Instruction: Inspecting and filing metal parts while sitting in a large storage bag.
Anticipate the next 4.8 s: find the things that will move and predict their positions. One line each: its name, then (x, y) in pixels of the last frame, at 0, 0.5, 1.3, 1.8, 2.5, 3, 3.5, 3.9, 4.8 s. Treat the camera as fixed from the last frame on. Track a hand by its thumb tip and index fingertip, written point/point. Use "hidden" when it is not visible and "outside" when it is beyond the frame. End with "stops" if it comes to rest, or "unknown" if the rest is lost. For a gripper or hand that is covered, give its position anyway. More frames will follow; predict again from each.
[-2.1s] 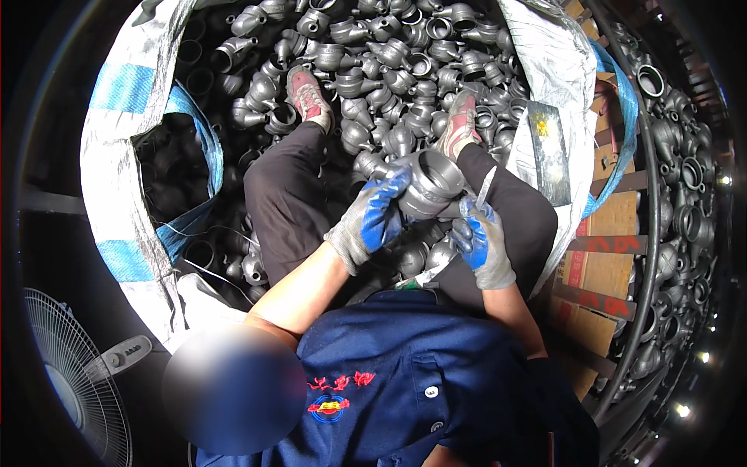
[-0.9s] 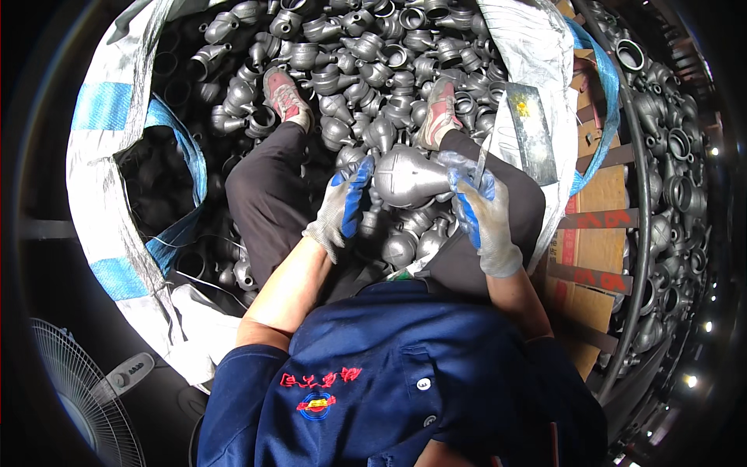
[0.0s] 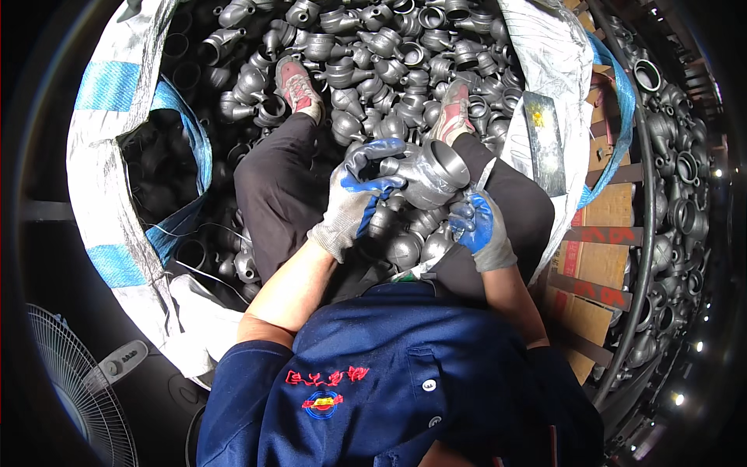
grey cast metal valve body: (430, 175) (421, 172) (419, 188) (422, 181) (409, 185) (403, 176) stops
thin flat metal file: (484, 179) (477, 168) (459, 180) (474, 174) (488, 163) (437, 179) (432, 179) (431, 181) (434, 185)
left hand: (401, 182)/(396, 149) (426, 204)/(417, 147) (421, 198)/(416, 148) (421, 193)/(405, 139) (380, 155)/(405, 149) (371, 153)/(395, 141) (369, 153)/(394, 142) (369, 154)/(393, 145) (377, 156)/(388, 139)
right hand: (474, 187)/(470, 194) (467, 178)/(461, 181) (432, 196)/(432, 188) (447, 200)/(440, 186) (463, 186)/(462, 160) (449, 219)/(450, 190) (444, 216)/(445, 195) (450, 221)/(446, 198) (454, 223)/(448, 197)

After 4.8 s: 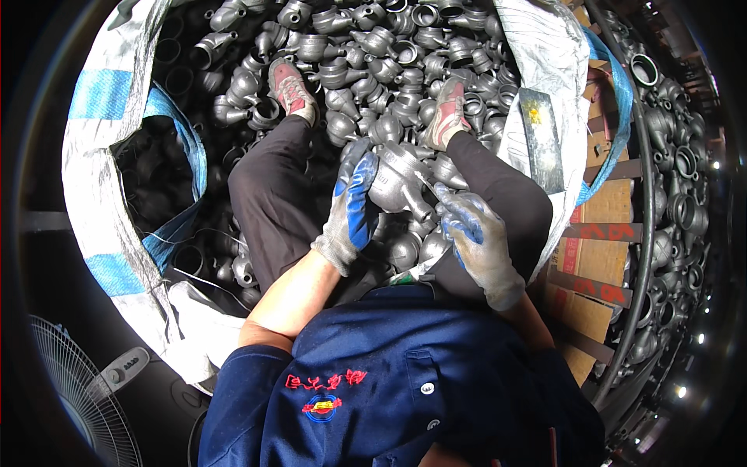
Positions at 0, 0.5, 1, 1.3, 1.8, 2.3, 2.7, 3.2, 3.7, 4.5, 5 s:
grey cast metal valve body: (399, 180) (399, 181) (405, 189) (405, 190) (407, 185) (406, 185) (402, 181) (412, 179) (435, 204) (420, 200) (421, 221)
thin flat metal file: (430, 186) (434, 182) (448, 179) (448, 177) (452, 168) (450, 173) (452, 195) (451, 191) (471, 167) (453, 176) (492, 173)
left hand: (371, 158)/(382, 140) (367, 158)/(390, 142) (386, 166)/(397, 146) (388, 168)/(391, 140) (383, 164)/(400, 144) (377, 163)/(393, 146) (369, 160)/(391, 149) (373, 163)/(399, 159) (427, 229)/(437, 206) (416, 201)/(423, 197) (412, 236)/(428, 175)
right hand: (451, 224)/(444, 197) (451, 224)/(443, 196) (431, 203)/(430, 195) (436, 201)/(434, 183) (438, 192)/(430, 176) (433, 188)/(427, 172) (436, 208)/(435, 187) (426, 205)/(440, 179) (461, 208)/(457, 184) (433, 197)/(445, 159) (419, 227)/(423, 197)

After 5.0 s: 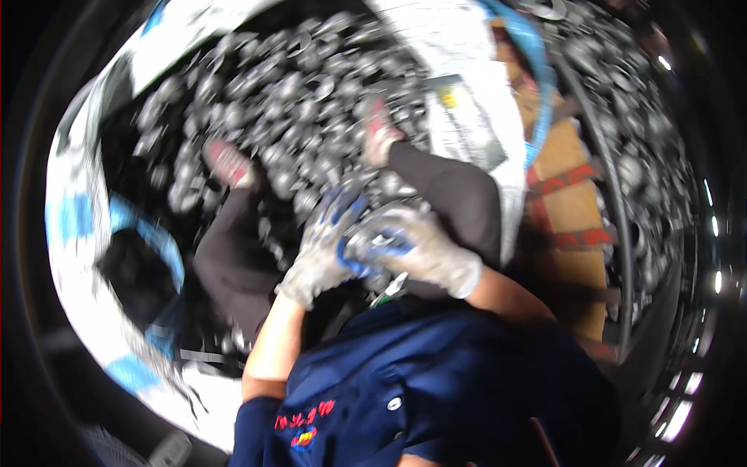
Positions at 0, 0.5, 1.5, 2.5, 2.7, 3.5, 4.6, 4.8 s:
grey cast metal valve body: (371, 248) (427, 221) hidden hidden hidden hidden hidden hidden
grey cast metal valve body: hidden hidden hidden (259, 123) (281, 129) (335, 181) (331, 213) (332, 213)
thin flat metal file: (418, 180) (454, 163) hidden (411, 172) (407, 156) (398, 181) (363, 215) (362, 213)
left hand: (371, 263)/(364, 203) (397, 260)/(395, 237) (296, 140)/(299, 133) (251, 118)/(254, 106) (267, 127)/(266, 117) (296, 178)/(322, 162) (322, 219)/(318, 191) (314, 212)/(323, 194)
right hand: (368, 254)/(363, 226) (434, 204)/(441, 194) (511, 170)/(493, 160) (407, 196)/(397, 192) (395, 186)/(388, 170) (363, 199)/(366, 175) (391, 239)/(370, 212) (393, 235)/(375, 219)

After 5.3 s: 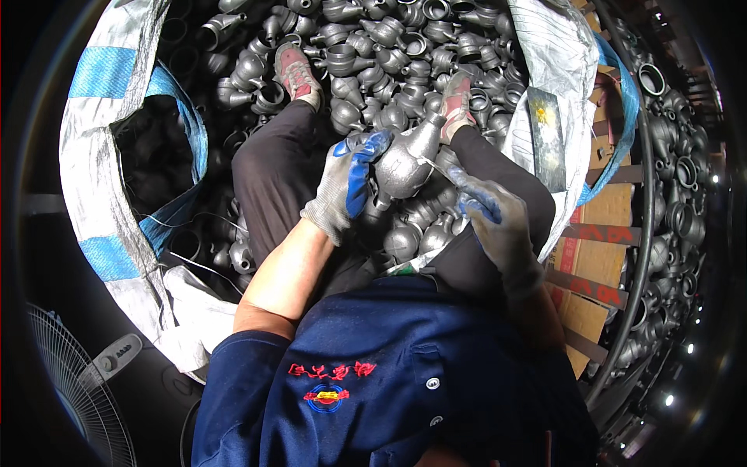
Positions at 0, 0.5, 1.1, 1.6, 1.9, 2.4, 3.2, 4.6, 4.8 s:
thin flat metal file: (439, 169) (431, 175) (434, 164) (427, 179) (429, 182) (428, 181) (426, 181) (430, 181) (432, 175)
left hand: (386, 148)/(398, 139) (386, 151)/(395, 141) (389, 161)/(391, 138) (379, 136)/(392, 140) stops
right hand: (469, 205)/(465, 183) (458, 209)/(452, 186) (467, 196)/(460, 173) (455, 213)/(447, 190) (455, 214)/(444, 191) (457, 210)/(438, 192) (450, 211)/(441, 189) (453, 212)/(446, 187) (459, 205)/(455, 184)

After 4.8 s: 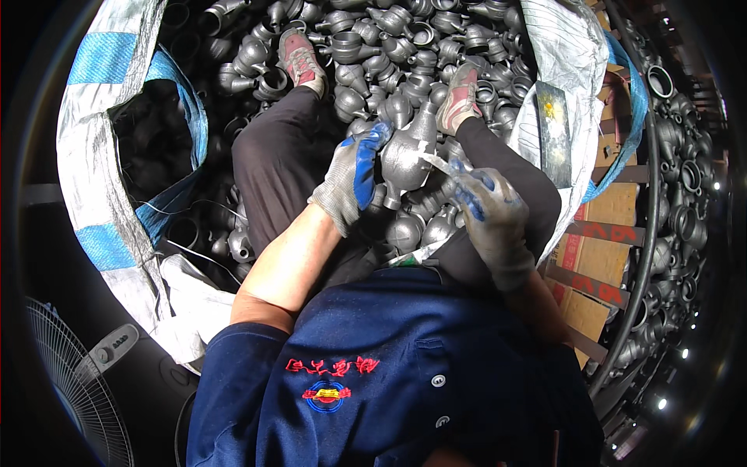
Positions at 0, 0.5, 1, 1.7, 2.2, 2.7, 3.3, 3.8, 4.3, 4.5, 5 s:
thin flat metal file: (439, 165) (424, 178) (436, 170) (432, 175) (430, 169) (431, 167) (434, 170) (449, 172) (405, 194) (394, 213) (468, 155)
left hand: (383, 126)/(402, 131) (381, 124)/(404, 130) (384, 127)/(399, 132) (385, 124)/(400, 129) (387, 128)/(395, 131) (389, 129)/(393, 131) (386, 131)/(406, 137) (388, 136)/(406, 136) (396, 136)/(417, 142) (395, 133)/(417, 138) (401, 149)/(414, 147)
right hand: (465, 196)/(462, 175) (457, 207)/(450, 184) (460, 202)/(453, 176) (460, 205)/(451, 182) (455, 197)/(447, 174) (455, 196)/(447, 170) (470, 200)/(460, 176) (444, 202)/(451, 154) (431, 208)/(419, 181) (428, 220)/(407, 201) (436, 166)/(457, 140)

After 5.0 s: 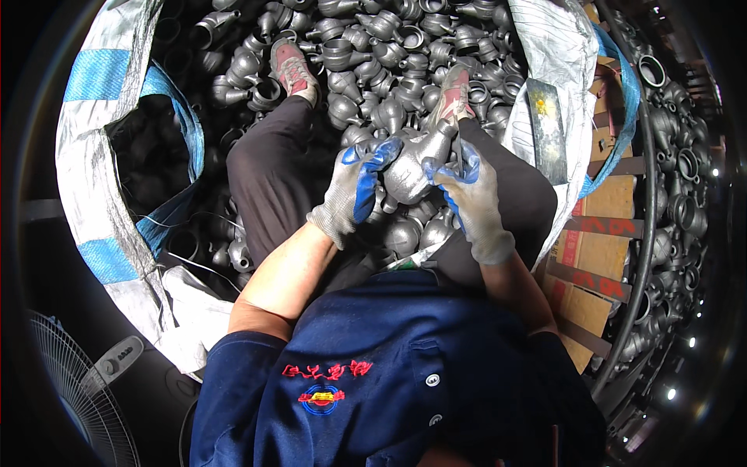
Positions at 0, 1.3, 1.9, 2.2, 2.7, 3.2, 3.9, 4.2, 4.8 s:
grey cast metal valve body: (412, 168) (430, 173) (433, 167) (443, 160) (433, 164) (426, 163) (425, 162) (428, 157) (434, 166)
thin flat metal file: (460, 156) (489, 129) (500, 136) (505, 138) (496, 143) (489, 145) (493, 143) (506, 146) (507, 144)
left hand: (392, 154)/(405, 151) (431, 168)/(427, 147) (434, 174)/(425, 130) (438, 170)/(430, 129) (425, 151)/(424, 133) (391, 141)/(406, 139) (391, 138)/(406, 138) (398, 140)/(406, 136) (428, 206)/(411, 124)
right hand: (428, 169)/(449, 142) (467, 150)/(458, 147) (481, 145)/(468, 141) (496, 145)/(480, 141) (479, 151)/(470, 142) (473, 157)/(466, 152) (475, 160)/(467, 152) (487, 159)/(474, 146) (487, 154)/(478, 145)

